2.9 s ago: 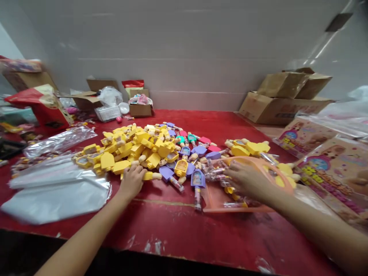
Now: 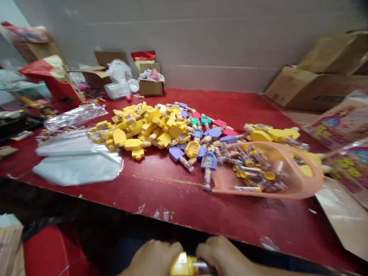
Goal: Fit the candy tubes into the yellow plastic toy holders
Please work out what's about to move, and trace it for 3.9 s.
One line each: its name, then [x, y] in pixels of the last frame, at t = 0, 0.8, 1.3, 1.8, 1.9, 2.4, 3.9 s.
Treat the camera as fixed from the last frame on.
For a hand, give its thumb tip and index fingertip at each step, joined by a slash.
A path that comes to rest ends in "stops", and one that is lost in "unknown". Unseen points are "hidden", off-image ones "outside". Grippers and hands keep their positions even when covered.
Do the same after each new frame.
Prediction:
yellow toy holder: [193, 149] [197, 151] [156, 173] [168, 196] [172, 199] [162, 200] [185, 273]
clear candy tube: hidden hidden hidden [246, 176] [236, 187] [208, 209] [206, 271]
left hand: outside/[181, 258] [198, 158]/[195, 142] [141, 181]/[145, 151] [171, 217]/[155, 186] [176, 220]/[158, 191] [157, 192]/[172, 190] outside
right hand: outside/[206, 269] [250, 179]/[241, 177] unknown

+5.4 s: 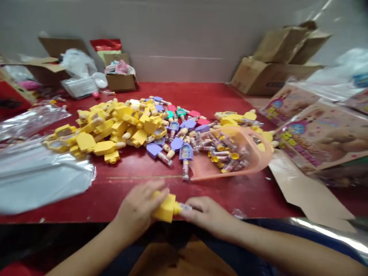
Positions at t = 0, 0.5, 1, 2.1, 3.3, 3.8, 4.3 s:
yellow toy holder: [165, 207] [239, 117] [230, 120] [230, 120] [230, 120] [230, 120] hidden
yellow toy holder: [112, 157] [112, 156] [137, 243] [161, 274] [176, 181] hidden hidden
yellow toy holder: [105, 148] [105, 148] [105, 148] [105, 148] [105, 148] [127, 172] outside
clear candy tube: [184, 208] [219, 162] [245, 129] [245, 129] [245, 129] hidden hidden
clear candy tube: hidden hidden hidden [177, 266] [199, 185] hidden hidden
left hand: [156, 204]/[159, 193] [114, 159]/[112, 153] [137, 217]/[140, 218] outside [146, 199]/[142, 177] [127, 175]/[126, 167] outside/[136, 267]
right hand: [182, 208]/[192, 218] [237, 128]/[241, 127] [220, 154]/[215, 157] outside/[176, 263] [187, 202]/[195, 211] [226, 143]/[221, 144] unknown

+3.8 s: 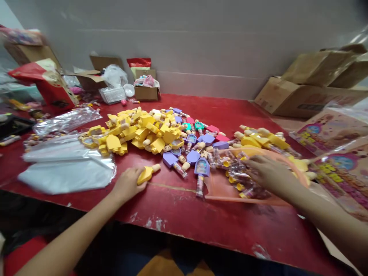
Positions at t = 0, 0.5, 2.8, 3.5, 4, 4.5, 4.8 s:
yellow toy holder: [145, 175] [147, 275] hidden hidden hidden hidden hidden
yellow toy holder: [158, 145] [158, 145] outside outside outside [178, 265] [179, 257]
clear candy tube: hidden hidden hidden outside outside [196, 272] [204, 261]
left hand: [144, 178]/[143, 169] outside/[147, 272] [148, 243]/[145, 266] outside outside [168, 247]/[167, 250] [190, 267]/[176, 243]

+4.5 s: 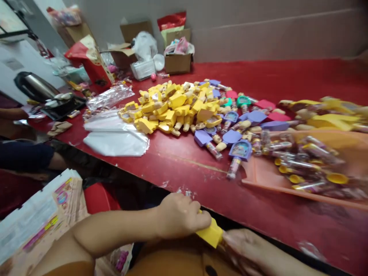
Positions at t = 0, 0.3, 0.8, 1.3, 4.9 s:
yellow toy holder: [210, 232] [213, 226] outside hidden hidden
yellow toy holder: [145, 125] [145, 125] [148, 125] [167, 172] hidden
clear candy tube: [229, 243] [239, 237] hidden hidden hidden
left hand: [200, 215]/[198, 217] [223, 237]/[208, 214] [147, 128]/[151, 126] [175, 174]/[173, 165] [202, 197]/[199, 192]
right hand: [221, 232]/[232, 259] [225, 232]/[237, 243] outside unknown

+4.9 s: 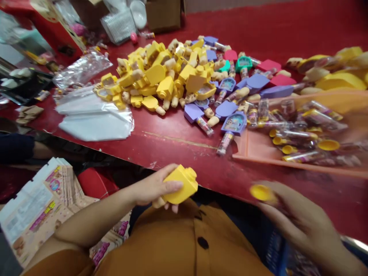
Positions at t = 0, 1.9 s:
yellow toy holder: [180, 184] outside
clear candy tube: [265, 195] outside
left hand: [183, 180]/[184, 172] [159, 106]/[149, 96]
right hand: [250, 202]/[243, 191] [343, 96]/[347, 89]

